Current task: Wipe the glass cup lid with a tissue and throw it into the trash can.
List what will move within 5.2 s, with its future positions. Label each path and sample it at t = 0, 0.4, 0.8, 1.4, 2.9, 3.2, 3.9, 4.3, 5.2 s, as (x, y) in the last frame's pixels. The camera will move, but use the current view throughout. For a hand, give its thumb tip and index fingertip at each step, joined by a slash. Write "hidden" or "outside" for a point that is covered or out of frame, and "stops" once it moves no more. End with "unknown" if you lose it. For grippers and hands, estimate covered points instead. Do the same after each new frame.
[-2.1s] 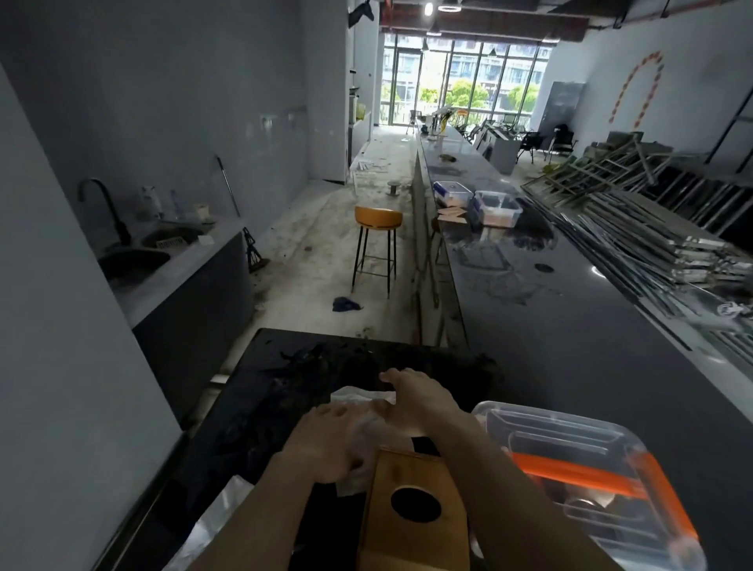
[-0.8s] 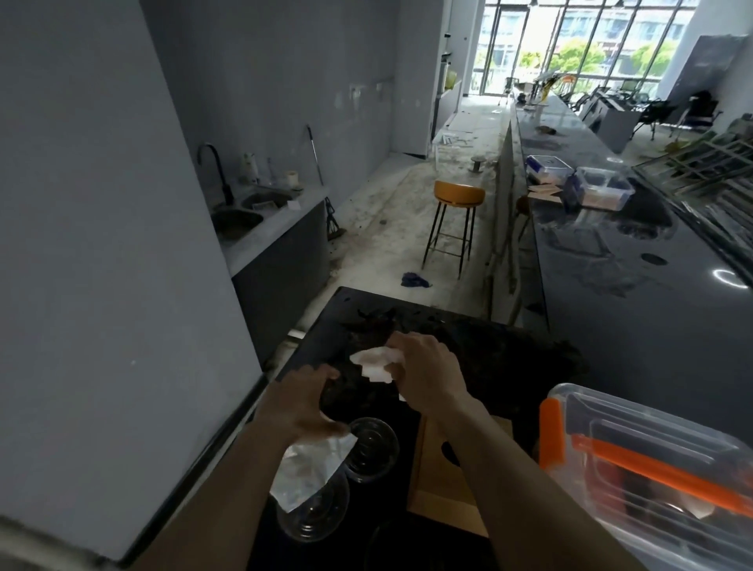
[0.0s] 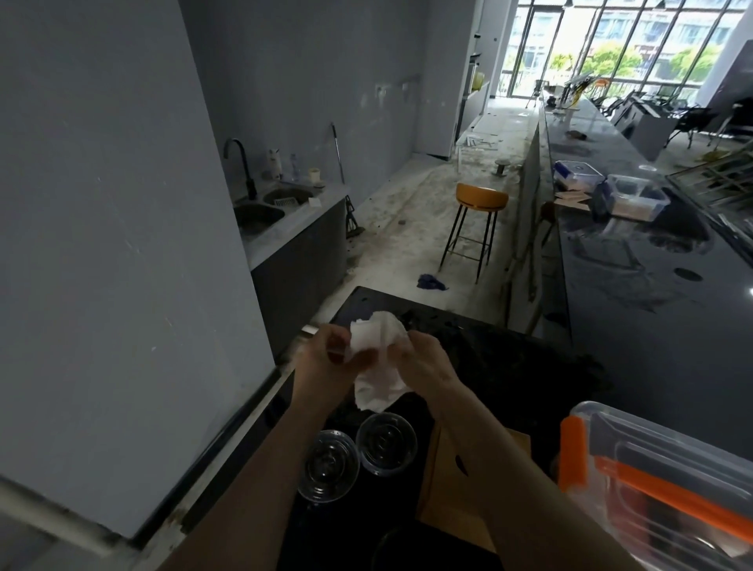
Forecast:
crumpled white tissues: (379, 358) (411, 358) (412, 373) (399, 377) (418, 377) (407, 386) (336, 370) (311, 370) (92, 451)
clear round cup lid: (386, 443) (386, 443) (384, 419) (375, 381) (399, 382) (385, 395) (319, 402) (286, 397) (95, 499)
clear round cup lid: (326, 466) (326, 466) (326, 466) (326, 466) hidden (378, 549) (274, 401) (219, 380) (18, 536)
left hand: (375, 359)/(353, 347) (379, 393)/(367, 367) (383, 420)/(380, 376) (358, 427)/(347, 379) outside/(401, 503) (356, 528)/(355, 476) (337, 369)/(324, 352) (301, 369)/(293, 352) (90, 466)/(70, 447)
right hand: (389, 345)/(388, 353) (420, 353)/(418, 349) (415, 368)/(416, 354) (397, 368)/(409, 352) (425, 370)/(431, 339) (410, 382)/(406, 355) (329, 373)/(350, 334) (309, 369)/(316, 341) (99, 457)/(116, 425)

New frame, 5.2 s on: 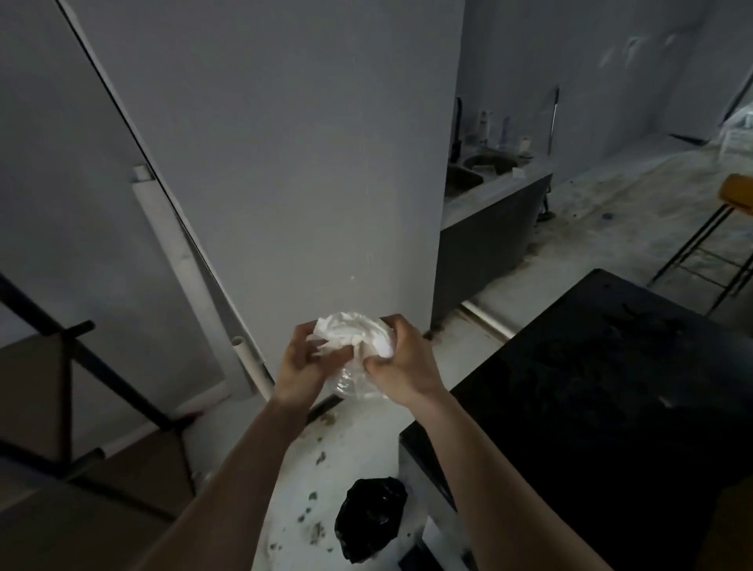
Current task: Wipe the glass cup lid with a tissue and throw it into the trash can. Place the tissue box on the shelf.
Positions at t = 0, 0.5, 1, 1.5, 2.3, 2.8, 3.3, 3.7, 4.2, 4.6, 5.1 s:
crumpled white tissues: (353, 339) (309, 427) (347, 494) (360, 508) (360, 502) (360, 502) (360, 502) hidden hidden hidden hidden
clear round cup lid: (356, 380) (345, 464) (339, 505) hidden hidden hidden hidden hidden hidden hidden hidden
clear round cup lid: (356, 385) (343, 467) (337, 505) hidden hidden hidden hidden hidden hidden hidden hidden
wooden tissue box: outside outside outside outside outside outside outside outside outside outside (714, 525)
left hand: (350, 351)/(336, 330) (308, 429)/(297, 415) (341, 492)/(337, 473) (357, 509)/(351, 501) (354, 495)/(349, 483) (354, 457)/(357, 424) (325, 412)/(329, 379) (351, 334)/(353, 299) (648, 439)/(647, 349) outside (656, 547)/outside
right hand: (360, 347)/(372, 326) (310, 429)/(319, 417) (350, 504)/(354, 486) (362, 519)/(368, 506) (355, 505)/(374, 486) (358, 463)/(379, 438) (330, 416)/(355, 389) (356, 348)/(382, 317) (704, 463)/outside outside outside

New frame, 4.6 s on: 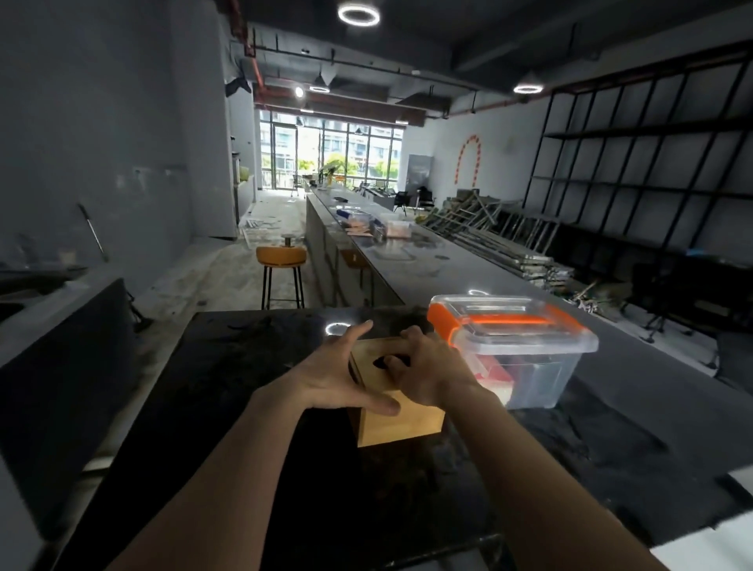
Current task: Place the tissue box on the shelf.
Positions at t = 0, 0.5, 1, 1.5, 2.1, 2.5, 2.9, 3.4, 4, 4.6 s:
wooden tissue box: (397, 394) (334, 399) (4, 499) hidden hidden hidden hidden hidden hidden hidden
left hand: (397, 413)/(373, 322) (320, 430)/(309, 319) outside unknown
right hand: (386, 360)/(401, 342) (344, 354)/(362, 334) (26, 423)/(67, 407) unknown

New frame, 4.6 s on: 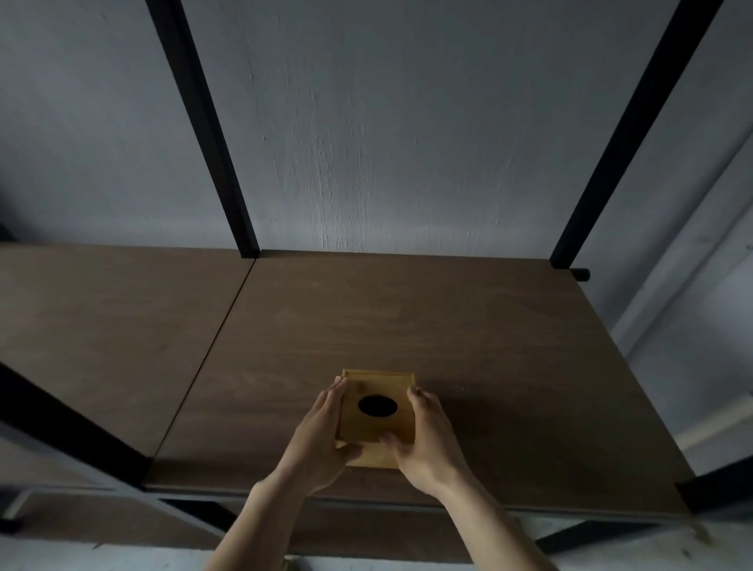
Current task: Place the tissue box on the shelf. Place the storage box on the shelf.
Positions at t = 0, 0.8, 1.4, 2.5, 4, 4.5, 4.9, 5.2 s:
wooden tissue box: (376, 417) (387, 434) stops
left hand: (360, 448)/(345, 373) (464, 430)/(422, 348) unknown
right hand: (380, 431)/(412, 380) (481, 439)/(507, 387) unknown

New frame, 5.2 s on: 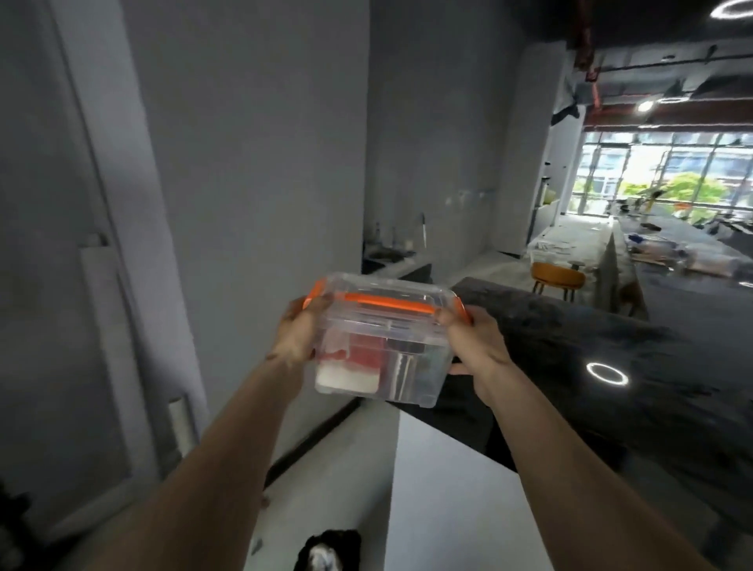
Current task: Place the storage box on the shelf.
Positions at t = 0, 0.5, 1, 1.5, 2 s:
clear storage box with orange handle: (384, 338) (49, 397) outside outside outside
left hand: (329, 294)/(326, 296) outside outside outside outside
right hand: (435, 308)/(447, 310) (137, 334)/(173, 326) outside outside outside

